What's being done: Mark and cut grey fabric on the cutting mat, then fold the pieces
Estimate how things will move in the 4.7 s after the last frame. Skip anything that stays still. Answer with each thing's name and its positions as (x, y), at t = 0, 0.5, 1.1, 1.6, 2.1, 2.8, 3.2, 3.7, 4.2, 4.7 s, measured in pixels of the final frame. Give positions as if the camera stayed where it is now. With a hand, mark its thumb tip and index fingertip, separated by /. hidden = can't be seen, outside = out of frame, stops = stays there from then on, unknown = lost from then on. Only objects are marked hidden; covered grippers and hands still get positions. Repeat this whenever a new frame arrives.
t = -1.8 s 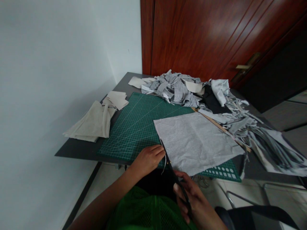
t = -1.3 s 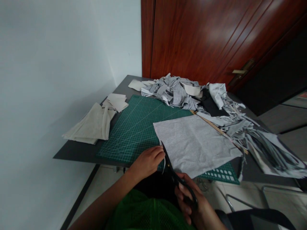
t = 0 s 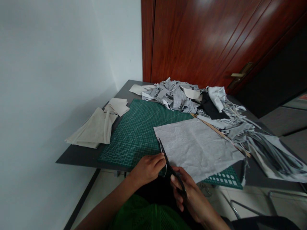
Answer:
black scissors: (170, 168) (171, 169) (168, 161) (167, 158) (168, 161) (170, 163) (170, 163) (170, 162) (167, 156) (167, 156)
left hand: (157, 163)/(165, 164) (158, 163)/(166, 164) (158, 164)/(166, 164) (159, 164)/(166, 165) (158, 149)/(159, 140) (160, 150)/(160, 142) stops
right hand: (171, 175)/(169, 171) (171, 177)/(170, 170) (171, 165)/(170, 163) (170, 161)/(168, 160) (172, 169)/(169, 166) (173, 172)/(170, 168) (172, 173)/(170, 168) (174, 169)/(173, 166) (169, 159)/(170, 159) (169, 160)/(169, 159)

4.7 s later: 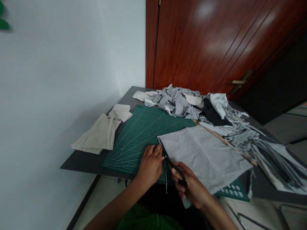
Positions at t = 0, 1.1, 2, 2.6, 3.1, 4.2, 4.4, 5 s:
black scissors: (170, 164) (170, 163) (167, 160) (193, 150) (193, 146) (197, 149) (196, 147) (226, 147)
light grey fabric sheet: (200, 158) (200, 158) (200, 158) (200, 158) (200, 158) (200, 158) (199, 156) (171, 153)
left hand: (162, 157)/(164, 150) (162, 158)/(163, 148) (161, 159)/(162, 149) (166, 163)/(164, 153) (165, 153)/(163, 156) (173, 183)/(184, 171) (171, 174)/(180, 174) (135, 140)/(135, 136)
right hand: (172, 168)/(172, 167) (172, 166)/(171, 166) (167, 164)/(168, 161) (198, 166)/(194, 157) (202, 159)/(194, 153) (240, 146)/(241, 142) (194, 153)/(200, 148) (231, 148)/(226, 150)

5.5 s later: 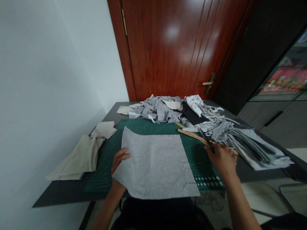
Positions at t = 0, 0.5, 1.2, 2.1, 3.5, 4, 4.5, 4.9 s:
light grey fabric sheet: (156, 164) (158, 164) (156, 163) (157, 168) (156, 151) (156, 153) (162, 138) (160, 132)
left hand: (126, 160)/(129, 158) (138, 165)/(143, 162) (142, 161)/(144, 164) (145, 166)/(146, 170) (140, 126)/(139, 134) (122, 123)/(134, 126) (137, 127)/(140, 123) (143, 129)/(143, 126)
right hand: (207, 146)/(210, 146) (149, 184)/(153, 159) (160, 182)/(161, 158) (160, 160)/(159, 145) (163, 131)/(165, 125) (165, 127)/(168, 129) unknown

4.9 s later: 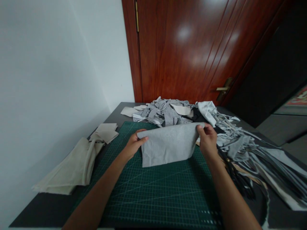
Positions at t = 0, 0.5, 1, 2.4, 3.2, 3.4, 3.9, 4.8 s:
light grey fabric sheet: (169, 144) (160, 146) (159, 148) (160, 148) (165, 146) stops
left hand: (149, 138)/(148, 134) (141, 131)/(136, 129) (140, 131)/(139, 137) (139, 137)/(134, 142) (146, 156)/(152, 148) (146, 157)/(151, 148) (142, 159)/(151, 148) (153, 161)/(153, 157)
right hand: (198, 126)/(198, 127) (177, 136)/(178, 134) (177, 138)/(183, 141) (176, 140)/(182, 142) (178, 138)/(178, 133) (151, 157)/(146, 152) (147, 161)/(146, 161) (196, 136)/(196, 135)

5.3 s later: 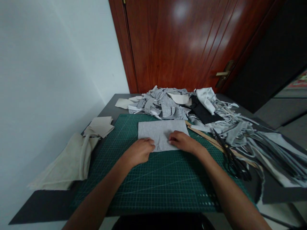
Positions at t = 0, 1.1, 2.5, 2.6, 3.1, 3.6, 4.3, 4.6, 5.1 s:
light grey fabric sheet: (163, 135) (165, 138) (152, 132) (151, 130) (154, 139) (154, 136) stops
left hand: (149, 150)/(151, 154) (152, 136)/(148, 124) (141, 129)/(141, 130) (134, 124)/(133, 124) (128, 123)/(126, 126) (127, 123)/(125, 121) (131, 123)/(129, 122) (129, 122)/(127, 121) (127, 121)/(126, 120)
right hand: (171, 141)/(170, 141) (160, 142)/(161, 141) (165, 138)/(168, 131) (172, 131)/(175, 129) (180, 125)/(183, 122) (184, 121)/(186, 118) (190, 121)/(193, 122) stops

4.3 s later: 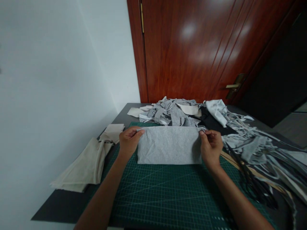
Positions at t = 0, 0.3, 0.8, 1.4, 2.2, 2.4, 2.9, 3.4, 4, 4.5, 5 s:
light grey fabric sheet: (169, 146) (168, 145) (167, 145) (169, 146) (170, 147) (169, 147) (167, 144) (168, 143) (176, 146) (172, 155) (172, 160)
left hand: (144, 131)/(142, 130) (143, 130)/(141, 129) (141, 129)/(139, 128) (142, 130)/(139, 129) (145, 133)/(141, 132) (143, 131)/(139, 130) (141, 129)/(134, 123) (140, 129)/(138, 125) (144, 131)/(141, 131) (144, 132)/(142, 133) (152, 137)/(150, 139)
right hand: (201, 132)/(205, 133) (200, 132)/(203, 132) (200, 131)/(203, 132) (201, 131)/(205, 132) (200, 131)/(204, 131) (198, 132)/(200, 129) (199, 132)/(201, 130) (200, 132)/(202, 130) (210, 131)/(212, 131) (196, 135)/(197, 135) (188, 139)/(188, 140)

